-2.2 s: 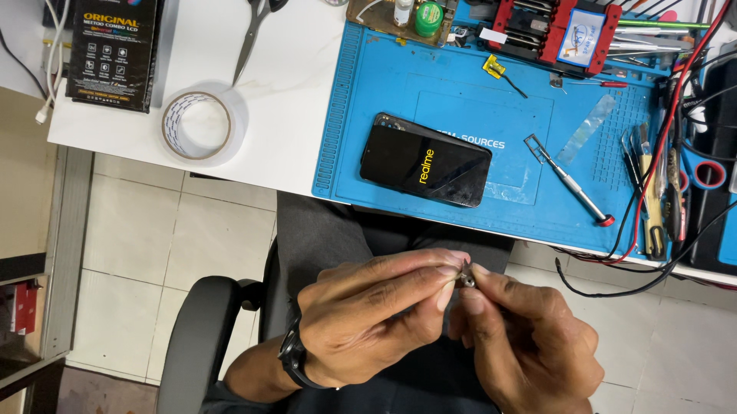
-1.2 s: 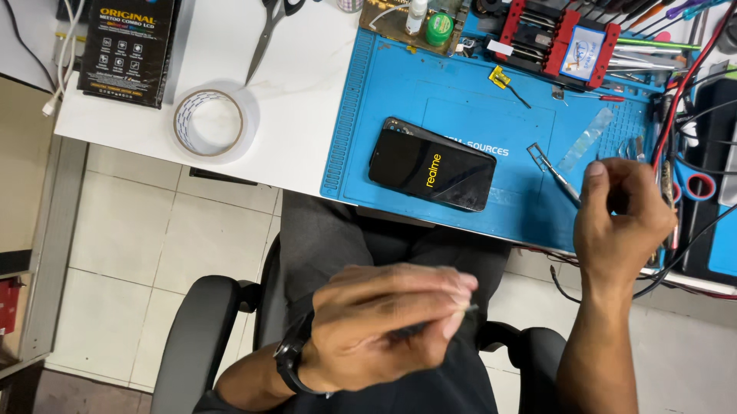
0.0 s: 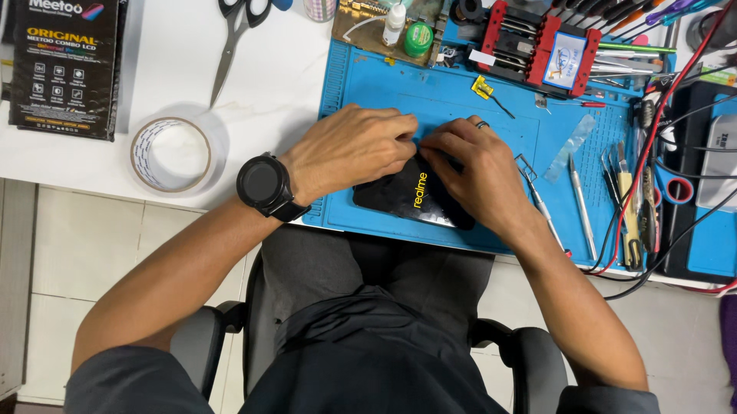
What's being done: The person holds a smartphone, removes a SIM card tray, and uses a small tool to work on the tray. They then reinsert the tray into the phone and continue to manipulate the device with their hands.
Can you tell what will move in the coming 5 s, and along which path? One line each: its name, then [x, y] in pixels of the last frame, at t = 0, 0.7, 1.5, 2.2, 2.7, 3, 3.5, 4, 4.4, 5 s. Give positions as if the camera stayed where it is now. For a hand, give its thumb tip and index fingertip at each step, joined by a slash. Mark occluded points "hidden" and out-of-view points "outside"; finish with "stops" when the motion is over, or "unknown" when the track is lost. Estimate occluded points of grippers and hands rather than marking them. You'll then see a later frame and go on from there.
black realme smartphone: [417, 190] [417, 189] [414, 189] [415, 189] [417, 187] [420, 191] [423, 192] [422, 193] [432, 177] [418, 182]
left hand: [405, 130]/[386, 152] [393, 138]/[390, 156] [375, 150]/[385, 162] [374, 154]/[391, 164] [376, 154]/[399, 161] [380, 153]/[409, 160] [400, 139]/[407, 143] [402, 135]/[385, 149] [355, 134]/[359, 133] [364, 210]/[357, 129]
right hand: [426, 151]/[426, 146] [419, 151]/[424, 149] [415, 152]/[424, 149] [418, 150]/[423, 149] [437, 164]/[431, 154] [419, 230]/[427, 165] [420, 225]/[427, 166] [420, 222]/[425, 170] [436, 203]/[451, 159] [423, 209]/[432, 171]

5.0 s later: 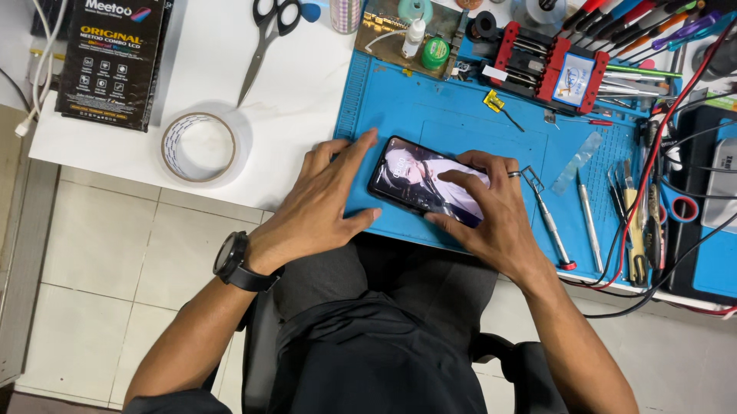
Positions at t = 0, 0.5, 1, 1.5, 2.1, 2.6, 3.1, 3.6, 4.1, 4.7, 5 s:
black realme smartphone: [430, 184] [427, 188] [433, 200] [448, 277] [436, 301] [439, 299] [426, 320] [423, 330] [414, 334] [422, 308] [437, 342]
left hand: [375, 211]/[373, 133] [386, 200]/[380, 151] [421, 189]/[404, 154] [422, 268]/[424, 250] [419, 303]/[418, 284] [405, 305]/[406, 283] [411, 325]/[412, 302] [409, 323]/[411, 301] [410, 334]/[414, 308] [412, 317]/[426, 244] [420, 351]/[434, 341]
right hand: [431, 214]/[442, 177] [424, 220]/[428, 188] [430, 226]/[437, 204] [474, 289]/[496, 247] [499, 308]/[517, 294] [609, 390]/[640, 374] [440, 333]/[458, 317] [429, 342]/[461, 310] [429, 345]/[452, 327] [463, 320]/[478, 299] [487, 347]/[506, 294]

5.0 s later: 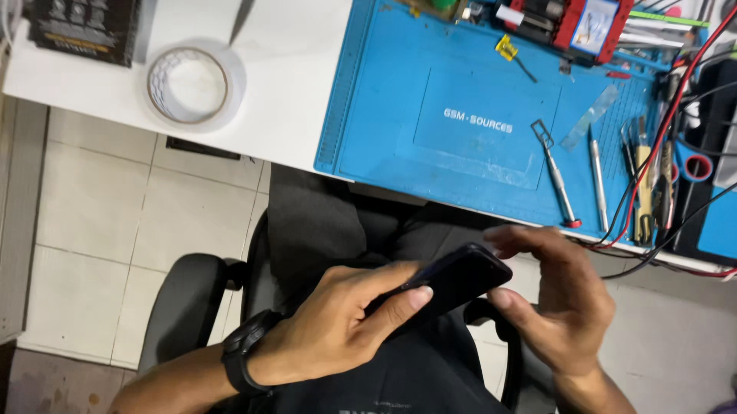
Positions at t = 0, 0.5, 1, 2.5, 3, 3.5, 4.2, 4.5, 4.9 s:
black realme smartphone: [440, 287] [398, 378] [393, 374] [392, 377] [392, 374] [398, 325] [362, 277] stops
left hand: [423, 295]/[436, 289] [387, 385]/[394, 381] [373, 371]/[396, 357] [378, 364]/[401, 357] [377, 362]/[401, 359] [362, 326]/[380, 298] [400, 288]/[386, 282] [406, 291]/[399, 276] [410, 289]/[391, 284]
right hand: [489, 298]/[511, 246] [432, 379]/[432, 366] [412, 380]/[409, 360] [414, 373]/[399, 354] [413, 372]/[397, 353] [453, 345]/[459, 307] [408, 303]/[431, 275] [413, 302]/[427, 273] [415, 301]/[433, 278]

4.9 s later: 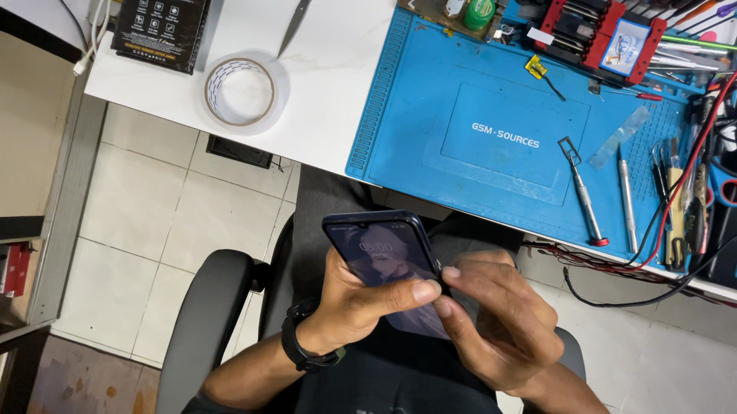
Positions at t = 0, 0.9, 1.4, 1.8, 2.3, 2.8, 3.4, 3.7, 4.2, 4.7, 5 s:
black realme smartphone: [391, 273] [395, 267] [374, 222] [369, 213] [391, 246] [379, 230] [414, 157] [418, 157] [414, 158] [422, 154] [426, 158]
left hand: [433, 285]/[414, 279] [434, 277]/[421, 270] [403, 220]/[381, 210] [382, 198]/[361, 210] [411, 232]/[387, 210] [379, 195]/[374, 182] [444, 207]/[382, 118] [446, 206]/[387, 117] [443, 203]/[399, 114] [445, 194]/[408, 119] [449, 199]/[414, 117]
right hand: [436, 298]/[454, 276] [437, 292]/[453, 267] [459, 288]/[458, 232] [443, 280]/[431, 251] [450, 278]/[435, 239] [440, 244]/[428, 193] [448, 247]/[449, 188] [454, 243]/[451, 186] [455, 229]/[452, 189] [446, 227]/[449, 182] [456, 227]/[460, 187]

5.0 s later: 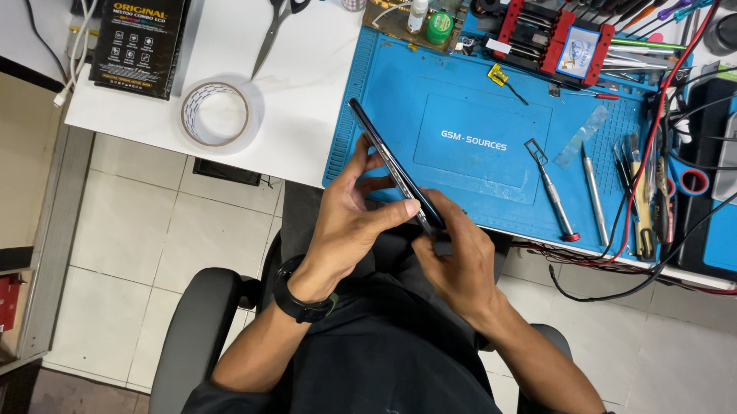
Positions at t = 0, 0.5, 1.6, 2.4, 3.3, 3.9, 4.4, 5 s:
black realme smartphone: [395, 167] [390, 164] [414, 150] [410, 150] [433, 146] [440, 162] stops
left hand: [416, 204]/[381, 129] [407, 196]/[388, 133] [403, 214]/[389, 103] [388, 203]/[396, 102] [449, 193]/[394, 91] [388, 201]/[378, 153] [391, 182]/[395, 82] [396, 182]/[404, 90]
right hand: [431, 230]/[429, 192] [424, 227]/[417, 192] [443, 180]/[455, 104] [471, 161]/[458, 132] [469, 164]/[475, 118] [449, 149]/[433, 125] [447, 199]/[455, 128] [450, 200]/[456, 132]

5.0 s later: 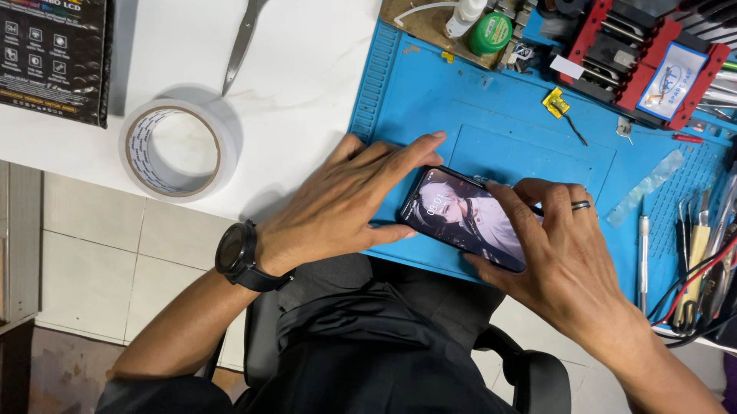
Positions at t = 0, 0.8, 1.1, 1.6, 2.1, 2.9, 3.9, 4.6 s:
black realme smartphone: [470, 220] [470, 218] [472, 218] [471, 226] [468, 238] [466, 235] [463, 232] [460, 227]
silver craft knife: [644, 258] [644, 258] [644, 258] [644, 258] [644, 258] [644, 258] [654, 240] [604, 240]
left hand: [412, 234]/[436, 137] [412, 236]/[432, 139] [412, 236]/[434, 139] [413, 243]/[437, 145] [398, 274]/[444, 165] [425, 174]/[498, 164] [409, 180]/[498, 168] [417, 179]/[495, 166]
right hand: [473, 256]/[495, 184] [475, 260]/[492, 179] [475, 262]/[490, 180] [479, 272]/[494, 188] [468, 286]/[486, 209] [641, 244]/[652, 245] [657, 246]/[666, 234] [600, 244]/[569, 209]

